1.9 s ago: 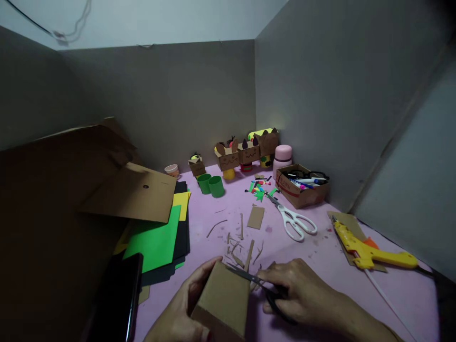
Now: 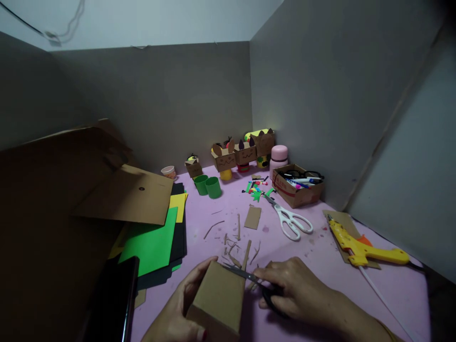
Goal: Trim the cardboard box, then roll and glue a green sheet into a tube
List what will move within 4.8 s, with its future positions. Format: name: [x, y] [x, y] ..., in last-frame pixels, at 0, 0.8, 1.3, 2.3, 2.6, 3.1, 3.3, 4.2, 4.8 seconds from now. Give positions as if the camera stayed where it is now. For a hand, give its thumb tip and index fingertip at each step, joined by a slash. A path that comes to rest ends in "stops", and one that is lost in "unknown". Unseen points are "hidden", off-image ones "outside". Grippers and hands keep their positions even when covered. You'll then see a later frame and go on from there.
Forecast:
small cardboard box: [217, 301] [212, 296] [197, 276] [193, 267] [192, 267] [188, 265] [186, 266] [271, 234] [288, 220]
black-handled scissors: [259, 283] [258, 275] [255, 271] [254, 270] [254, 269] [259, 258] [258, 257] [299, 243] [297, 237]
left hand: [202, 337]/[216, 262] [194, 331]/[206, 260] [189, 282]/[187, 252] [177, 268]/[187, 259] [174, 267]/[185, 259] [174, 267]/[183, 257] [171, 268]/[182, 257] [218, 233]/[206, 224] [227, 215]/[222, 208]
right hand: [264, 305]/[257, 293] [259, 295]/[259, 292] [260, 286]/[256, 284] [261, 286]/[253, 281] [261, 285]/[251, 277] [262, 273]/[250, 259] [261, 271]/[250, 255] [289, 230]/[272, 224] [311, 216]/[291, 216]

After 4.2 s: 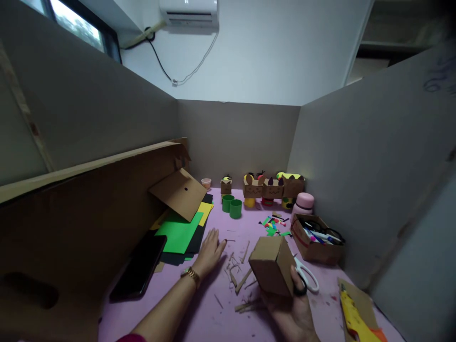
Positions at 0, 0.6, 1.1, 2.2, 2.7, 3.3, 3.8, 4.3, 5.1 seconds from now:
small cardboard box: [272, 264] [291, 259] [291, 258] [299, 257] [307, 260] [313, 260] [319, 269] [307, 274] [307, 264]
black-handled scissors: [296, 284] [295, 277] [295, 277] [297, 274] [303, 277] [308, 277] [289, 273] [283, 280] [304, 283]
bunch of thin cardboard scraps: [237, 277] [239, 276] [240, 278] [254, 283] [262, 294] [267, 300] [252, 299] [254, 306] [235, 304]
left hand: [229, 244]/[222, 233] [241, 235]/[239, 227] [239, 243]/[237, 233] [250, 286]/[248, 263] [262, 314]/[251, 278] [288, 330]/[271, 272] [267, 307]/[252, 280] [267, 309]/[273, 313] [248, 335]/[238, 290]
right hand: [289, 267]/[276, 257] [314, 264]/[295, 256] [310, 262]/[289, 251] [318, 267]/[292, 250] [327, 269]/[297, 252] [334, 273]/[299, 249] [329, 269]/[306, 249] [314, 271]/[293, 255] [329, 273]/[293, 250]

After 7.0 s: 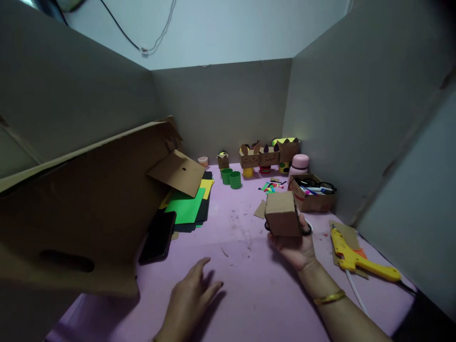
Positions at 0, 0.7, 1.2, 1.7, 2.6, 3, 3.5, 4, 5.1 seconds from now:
small cardboard box: [282, 215] [280, 215] [272, 219] [266, 222] [249, 221] [255, 231] [254, 236] [255, 234] [249, 224]
black-handled scissors: [288, 229] [286, 229] [295, 229] [290, 229] [274, 229] [280, 234] [276, 243] [274, 246] [275, 230]
right hand: [300, 217]/[283, 211] [298, 216]/[280, 211] [287, 218]/[272, 215] [281, 217]/[260, 221] [264, 231]/[267, 213] [266, 258]/[272, 208] [262, 255]/[267, 218] [259, 253]/[270, 216] [263, 232]/[268, 210]

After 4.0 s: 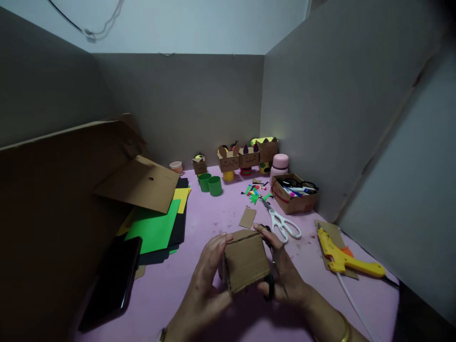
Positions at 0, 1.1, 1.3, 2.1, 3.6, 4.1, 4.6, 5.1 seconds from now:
small cardboard box: [246, 262] [236, 248] [229, 256] [240, 246] [236, 249] [208, 236] [205, 251] [234, 242]
black-handled scissors: [270, 274] [268, 251] [270, 248] [263, 269] [274, 243] [267, 244] [264, 251] [265, 245]
left hand: [241, 285]/[228, 243] [231, 257]/[208, 225] [218, 242]/[207, 228] [217, 244]/[214, 228] [221, 246]/[216, 230] [204, 248]/[219, 238] [217, 257]/[222, 253] [223, 250]/[209, 232]
right hand: [253, 285]/[261, 234] [256, 260]/[257, 224] [261, 247]/[254, 230] [246, 272]/[261, 239] [263, 241]/[262, 227] [257, 241]/[255, 231] [252, 250]/[251, 235] [254, 247]/[256, 229]

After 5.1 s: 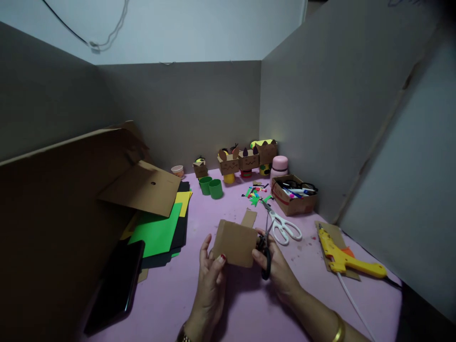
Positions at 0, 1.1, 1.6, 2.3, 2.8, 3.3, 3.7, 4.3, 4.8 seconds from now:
small cardboard box: [235, 244] [242, 248] [246, 255] [238, 252] [240, 257] [238, 251] [237, 251] [226, 243] [217, 239]
left hand: [224, 252]/[210, 235] [222, 250]/[224, 234] [236, 259]/[235, 239] [224, 255]/[244, 252] [225, 262]/[248, 258] [223, 252]/[243, 250] [221, 249]/[244, 254] [214, 245]/[229, 241] [206, 245]/[224, 243]
right hand: [254, 249]/[257, 231] [255, 246]/[250, 233] [261, 235]/[255, 232] [261, 241]/[258, 229] [261, 252]/[261, 232] [260, 240]/[261, 229] [259, 242]/[258, 229] [255, 244]/[256, 232] [251, 248]/[253, 234]

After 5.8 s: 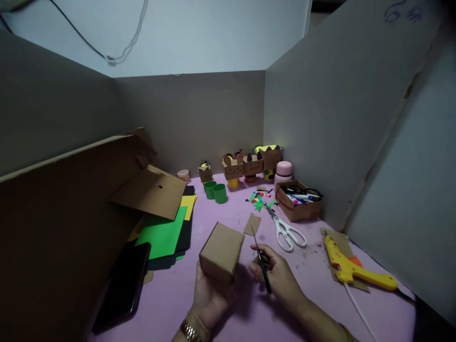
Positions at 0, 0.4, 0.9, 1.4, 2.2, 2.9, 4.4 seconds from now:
small cardboard box: [222, 253] [219, 257] [220, 255] [196, 238] [200, 239] [204, 240] [222, 249]
black-handled scissors: [260, 260] [259, 261] [258, 263] [256, 266] [255, 267] stops
left hand: [210, 254]/[232, 255] [220, 260]/[239, 255] [217, 254]/[240, 255] [188, 252]/[205, 241] [191, 254]/[210, 241] [198, 251]/[215, 239] [221, 275]/[205, 249]
right hand: [247, 266]/[250, 249] [247, 265]/[248, 251] [246, 267]/[247, 251] [244, 272]/[244, 257] [241, 274]/[243, 259] [243, 275]/[243, 259] [243, 277]/[245, 260]

